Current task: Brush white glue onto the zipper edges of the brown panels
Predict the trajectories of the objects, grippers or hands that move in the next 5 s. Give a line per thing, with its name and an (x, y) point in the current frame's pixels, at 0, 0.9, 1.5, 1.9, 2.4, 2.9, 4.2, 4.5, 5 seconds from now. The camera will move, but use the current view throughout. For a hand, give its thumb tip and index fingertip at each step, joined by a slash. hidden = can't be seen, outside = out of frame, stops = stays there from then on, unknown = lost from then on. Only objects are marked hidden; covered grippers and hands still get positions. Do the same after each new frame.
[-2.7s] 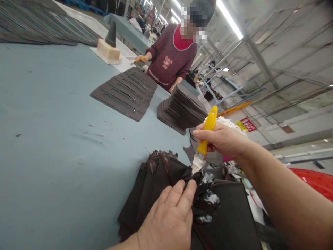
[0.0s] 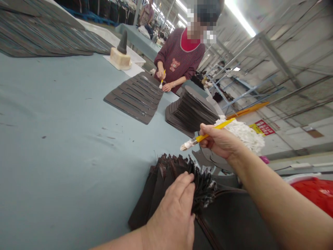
yellow-handled glue brush: (207, 134) (239, 143) (196, 143) (189, 141) (185, 146) (200, 138) (191, 135) (171, 147) (168, 147)
stack of dark brown zippered panels: (193, 205) (201, 216) (194, 208) (190, 206) (190, 207) (195, 208) (190, 207) (186, 205) (184, 206)
left hand: (185, 216)/(195, 185) (197, 230)/(214, 211) (190, 217)/(187, 183) (186, 213)/(183, 183) (185, 213)/(183, 183) (184, 216)/(197, 189) (186, 218)/(181, 186) (185, 217)/(175, 183) (184, 219)/(172, 184)
right hand: (200, 126)/(204, 134) (223, 139)/(234, 148) (192, 142)/(195, 144) (185, 143)/(186, 142) (185, 146)/(186, 145) (199, 137)/(199, 137) (187, 128)/(192, 131) (167, 146)/(170, 147) (164, 147)/(167, 147)

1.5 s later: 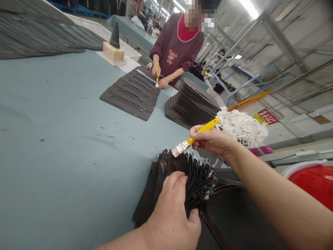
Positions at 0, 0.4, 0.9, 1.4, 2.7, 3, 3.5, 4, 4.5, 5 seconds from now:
yellow-handled glue brush: (196, 137) (189, 136) (185, 141) (199, 132) (190, 129) (170, 143) (167, 143) (172, 135) (183, 132) (185, 133)
stack of dark brown zippered panels: (195, 203) (192, 201) (192, 202) (196, 203) (191, 202) (188, 200) (186, 201) (186, 200) (191, 202) (189, 205)
left hand: (192, 212)/(187, 178) (187, 208)/(184, 178) (186, 208)/(184, 178) (186, 212)/(198, 183) (188, 213)/(182, 181) (187, 212)/(176, 179) (186, 213)/(173, 179) (184, 213)/(177, 179) (192, 210)/(185, 182) (196, 211)/(197, 193)
right hand: (191, 137)/(194, 138) (184, 138)/(186, 137) (184, 141)/(185, 140) (198, 131)/(199, 130) (185, 122)/(191, 125) (166, 142)/(169, 143) (163, 143)/(166, 143) (167, 133)/(170, 134) (174, 130)/(184, 135) (174, 132)/(188, 136)

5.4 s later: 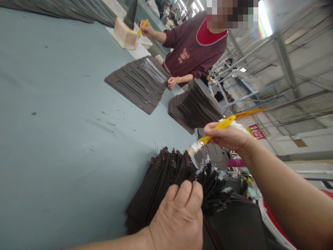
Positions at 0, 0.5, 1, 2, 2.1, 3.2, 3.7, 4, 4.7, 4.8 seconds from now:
yellow-handled glue brush: (211, 135) (207, 146) (216, 153) (234, 161) (233, 161) (221, 155) (227, 151) (229, 146) (235, 141) (229, 151)
stack of dark brown zippered panels: (195, 205) (193, 196) (192, 202) (213, 198) (215, 198) (205, 195) (202, 197) stops
left hand: (199, 212)/(202, 194) (180, 169)/(184, 168) (197, 167)/(195, 173) (202, 172)/(202, 179) (204, 176)/(203, 185) (194, 179)/(202, 178) (196, 180)/(202, 180) (202, 186)/(206, 185) (213, 192)/(214, 195) (213, 193)/(213, 197)
right hand: (206, 131)/(210, 134) (208, 140)/(211, 146) (210, 145)/(207, 147) (240, 157)/(234, 158) (240, 157)/(233, 158) (221, 152)/(219, 153) (227, 143)/(228, 149) (222, 140)/(228, 146) (225, 139)/(234, 143) (223, 143)/(230, 147)

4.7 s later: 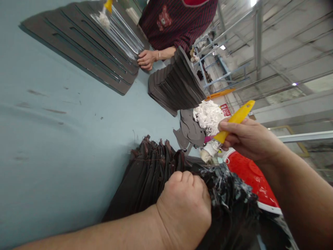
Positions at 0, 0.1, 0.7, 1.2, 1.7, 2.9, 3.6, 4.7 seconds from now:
yellow-handled glue brush: (227, 131) (220, 144) (214, 138) (209, 142) (211, 138) (217, 144) (178, 134) (195, 149)
stack of dark brown zippered panels: (193, 201) (191, 201) (190, 195) (188, 197) (187, 198) (186, 196) (187, 195) (191, 202)
left hand: (202, 193)/(202, 193) (201, 194)/(201, 194) (192, 192)/(198, 179) (183, 195)/(191, 188) (182, 198)/(188, 193) (185, 203)/(190, 192) (183, 202)/(187, 193) (184, 207)/(187, 195)
right hand: (217, 129)/(225, 133) (214, 134)/(221, 138) (213, 134)/(212, 137) (208, 140)/(206, 141) (209, 136)/(207, 137) (219, 148)/(216, 146) (177, 131)/(176, 133) (197, 152)/(192, 151)

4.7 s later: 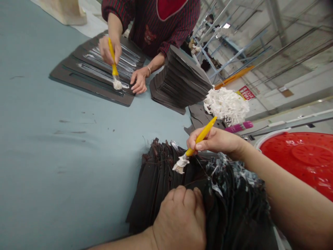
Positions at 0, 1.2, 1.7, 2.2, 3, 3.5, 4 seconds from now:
yellow-handled glue brush: (195, 144) (202, 137) (231, 149) (203, 147) (196, 122) (201, 123) (197, 126)
stack of dark brown zippered panels: (203, 200) (199, 196) (209, 198) (209, 200) (193, 192) (190, 189) (191, 188)
left hand: (195, 205)/(199, 192) (193, 196)/(194, 193) (210, 212)/(206, 200) (210, 210)/(206, 201) (184, 205)/(186, 189) (173, 143)/(171, 149) (182, 143)/(179, 146)
right hand: (196, 148)/(194, 147) (206, 137)/(202, 136) (229, 147)/(227, 145) (200, 147)/(203, 148) (194, 117)/(195, 119) (198, 118)/(199, 121) (195, 123)/(193, 127)

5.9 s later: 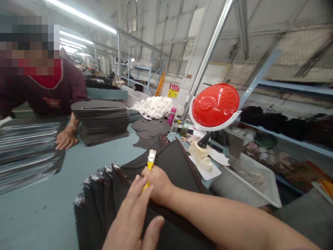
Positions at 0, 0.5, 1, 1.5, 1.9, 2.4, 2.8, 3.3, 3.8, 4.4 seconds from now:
yellow-handled glue brush: (149, 168) (197, 155) (212, 127) (188, 140) (196, 138) (198, 164) (196, 141) (196, 145) (205, 168) (203, 158)
stack of dark brown zippered panels: (143, 205) (165, 186) (196, 183) (185, 183) (186, 184) (189, 193) (191, 189) (186, 190) (194, 194) (194, 191)
right hand: (141, 180)/(143, 180) (191, 152)/(193, 153) (208, 137)/(211, 131) (185, 149)/(186, 146) (193, 140)/(192, 140) (199, 175)/(202, 169) (193, 150)/(194, 147) (192, 146)/(191, 146) (208, 183)/(210, 176) (199, 164)/(204, 161)

